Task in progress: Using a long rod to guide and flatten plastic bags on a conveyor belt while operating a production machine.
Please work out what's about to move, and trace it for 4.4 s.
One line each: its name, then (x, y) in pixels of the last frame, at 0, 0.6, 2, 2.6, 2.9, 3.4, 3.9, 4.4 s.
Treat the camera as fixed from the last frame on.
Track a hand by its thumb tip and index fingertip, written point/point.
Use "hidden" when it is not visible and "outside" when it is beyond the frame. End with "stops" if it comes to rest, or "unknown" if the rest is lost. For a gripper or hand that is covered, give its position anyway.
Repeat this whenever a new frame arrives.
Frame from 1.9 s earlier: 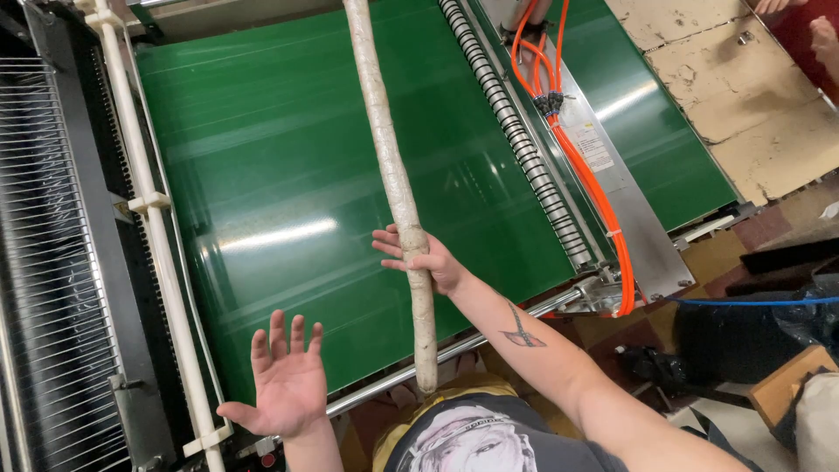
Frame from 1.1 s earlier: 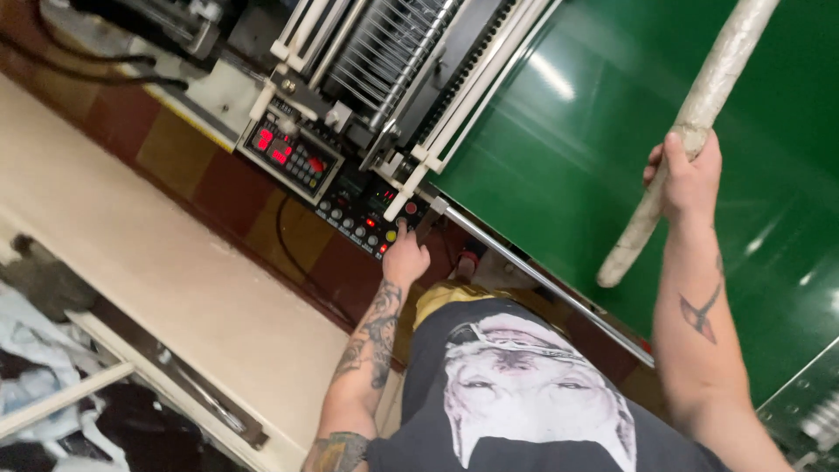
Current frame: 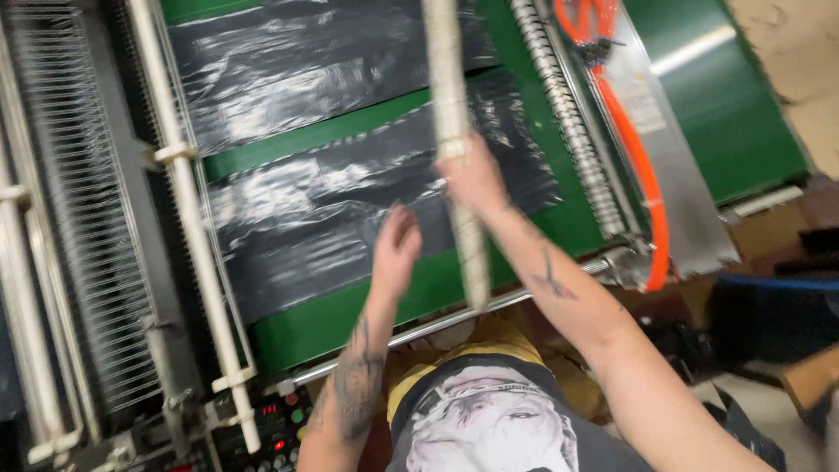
long white tape-wrapped rod: (448, 98) (345, 209) (464, 95) (356, 221) (221, 211) (408, 70) (446, 124) (228, 228)
left hand: (418, 233)/(403, 209) (386, 307)/(361, 306) (472, 111)/(461, 107) (392, 305)/(363, 293) (312, 295)/(277, 296) (445, 136)/(427, 127) (452, 170)/(434, 160) (318, 302)/(284, 304)
right hand: (441, 159)/(464, 136) (503, 192)/(491, 164) (532, 183)/(534, 189) (517, 166)/(508, 177) (520, 183)/(504, 179) (528, 185)/(531, 188) (543, 199)/(541, 201) (524, 195)/(515, 193)

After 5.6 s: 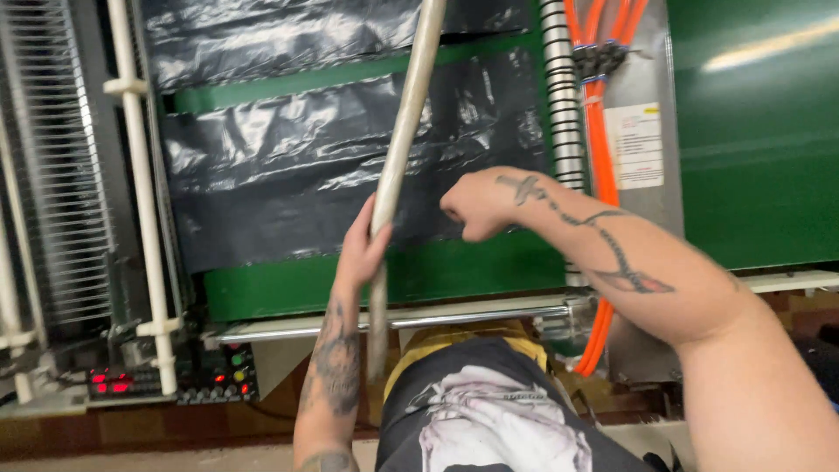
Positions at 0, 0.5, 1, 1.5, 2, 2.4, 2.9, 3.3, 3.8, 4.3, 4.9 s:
long white tape-wrapped rod: (400, 147) (169, 209) (366, 76) (412, 141) (156, 209) (193, 164) (451, 74) (314, 166) (153, 194) (390, 87) (319, 159)
left hand: (391, 228)/(375, 193) (246, 282)/(210, 279) (383, 136)/(359, 122) (406, 192)/(393, 163) (249, 295)/(214, 293) (242, 215)/(204, 207) (445, 98)/(441, 85) (327, 255)/(300, 227) (228, 262)/(186, 257) (401, 125)/(378, 106) (329, 243)/(306, 215)
right hand: (475, 226)/(475, 226) (465, 222)/(460, 215) (467, 220)/(469, 223) (471, 227)/(473, 229) (444, 198)/(441, 157) (413, 286)/(396, 238) (476, 219)/(481, 207) (446, 254)/(449, 247) (402, 262)/(393, 239) (429, 166)/(438, 155) (424, 210)/(430, 188)

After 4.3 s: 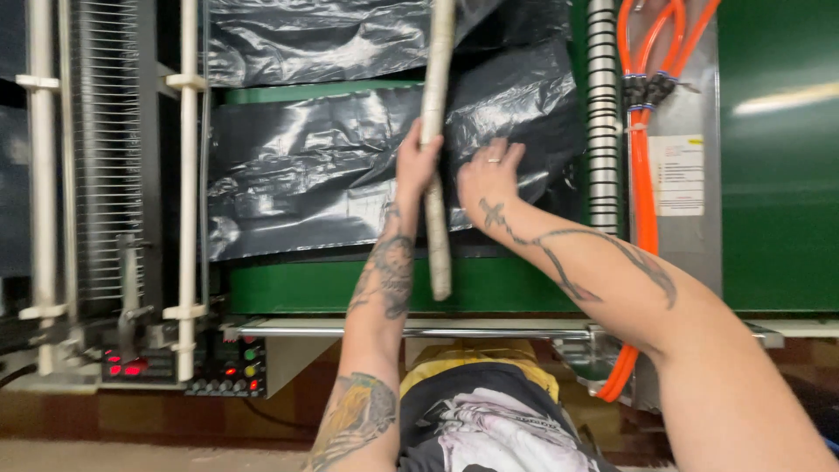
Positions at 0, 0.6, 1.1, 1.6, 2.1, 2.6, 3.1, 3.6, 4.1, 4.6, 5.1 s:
long white tape-wrapped rod: (434, 98) (362, 158) (194, 194) (432, 92) (388, 157) (215, 184) (352, 85) (453, 112) (241, 231) (270, 158) (471, 94)
left hand: (441, 134)/(420, 115) (361, 240)/(342, 210) (262, 283)/(231, 276) (433, 135)/(415, 115) (376, 225)/(365, 196) (272, 265)/(240, 254) (361, 149)/(342, 132) (440, 154)/(436, 136) (280, 291)/(249, 280) (287, 190)/(261, 173) (467, 109)/(464, 95)
right hand: (466, 175)/(476, 166) (456, 218)/(464, 197) (427, 266)/(426, 241) (451, 212)/(463, 192) (460, 222)/(469, 225) (449, 243)/(452, 229) (388, 239)/(388, 223) (448, 225)/(451, 231) (434, 246)/(446, 227) (379, 273)/(379, 255) (463, 201)/(461, 194)

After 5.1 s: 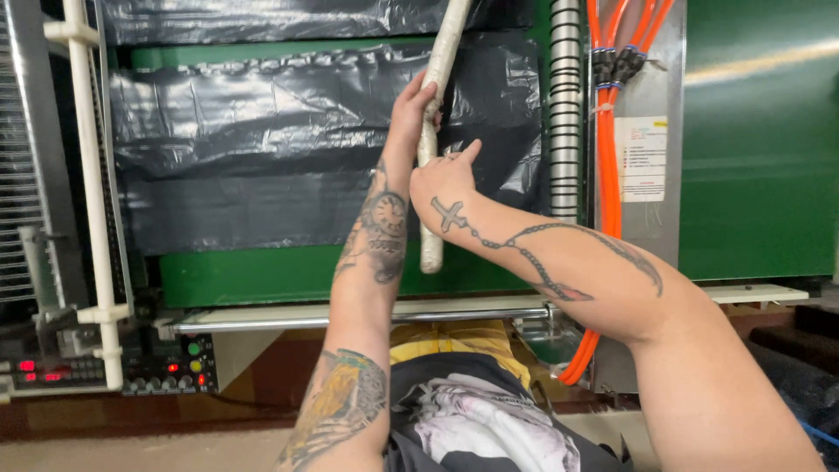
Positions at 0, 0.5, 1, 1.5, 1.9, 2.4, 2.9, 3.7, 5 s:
long white tape-wrapped rod: (439, 68) (216, 181) (136, 187) (125, 216) (185, 214) (246, 171) (227, 175) (464, 94) (179, 191)
left hand: (435, 85)/(431, 68) (252, 264)/(221, 235) (212, 339)/(174, 312) (205, 371)/(165, 346) (249, 315)/(210, 302) (290, 278)/(260, 261) (285, 273)/(252, 261) (451, 120)/(441, 98) (256, 235)/(225, 223)
right hand: (437, 191)/(434, 182) (434, 246)/(414, 201) unknown

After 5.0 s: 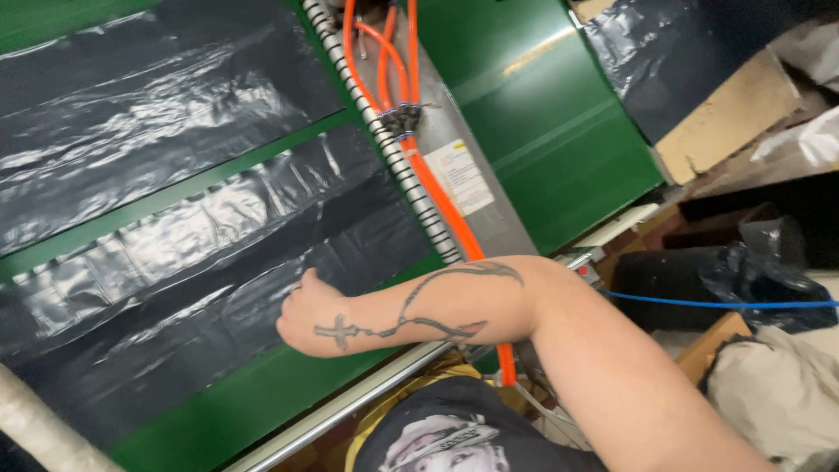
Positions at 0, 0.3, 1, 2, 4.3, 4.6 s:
long white tape-wrapped rod: (46, 426) (16, 449) (291, 203) outside hidden hidden
left hand: (158, 423)/(116, 430) (69, 449)/(5, 471) (286, 214)/(279, 199) (82, 432)/(23, 448) unknown
right hand: (303, 330)/(311, 326) (296, 375)/(286, 349) (319, 314)/(322, 314) (298, 381)/(274, 359) (338, 327)/(315, 312) (319, 333)/(310, 321)

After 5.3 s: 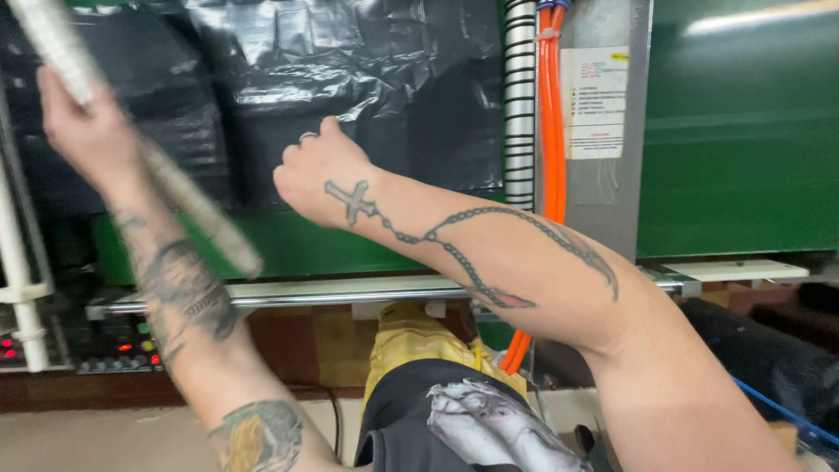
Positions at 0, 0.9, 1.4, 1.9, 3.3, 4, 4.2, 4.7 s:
long white tape-wrapped rod: (81, 79) (278, 34) outside (245, 26) (66, 69) (260, 111) (184, 153) outside
left hand: (102, 89)/(57, 61) (270, 60)/(264, 41) (24, 199)/outside (248, 50)/(228, 23) (108, 119)/(68, 97) (257, 199)/(241, 162) (207, 267)/(181, 239) (109, 219)/(57, 209)
right hand: (305, 188)/(303, 188) (333, 214)/(344, 214) (333, 238)/(338, 236) (322, 188)/(324, 135) (242, 222)/(230, 178) (343, 169)/(355, 170) (347, 171)/(359, 165) (316, 188)/(314, 165)

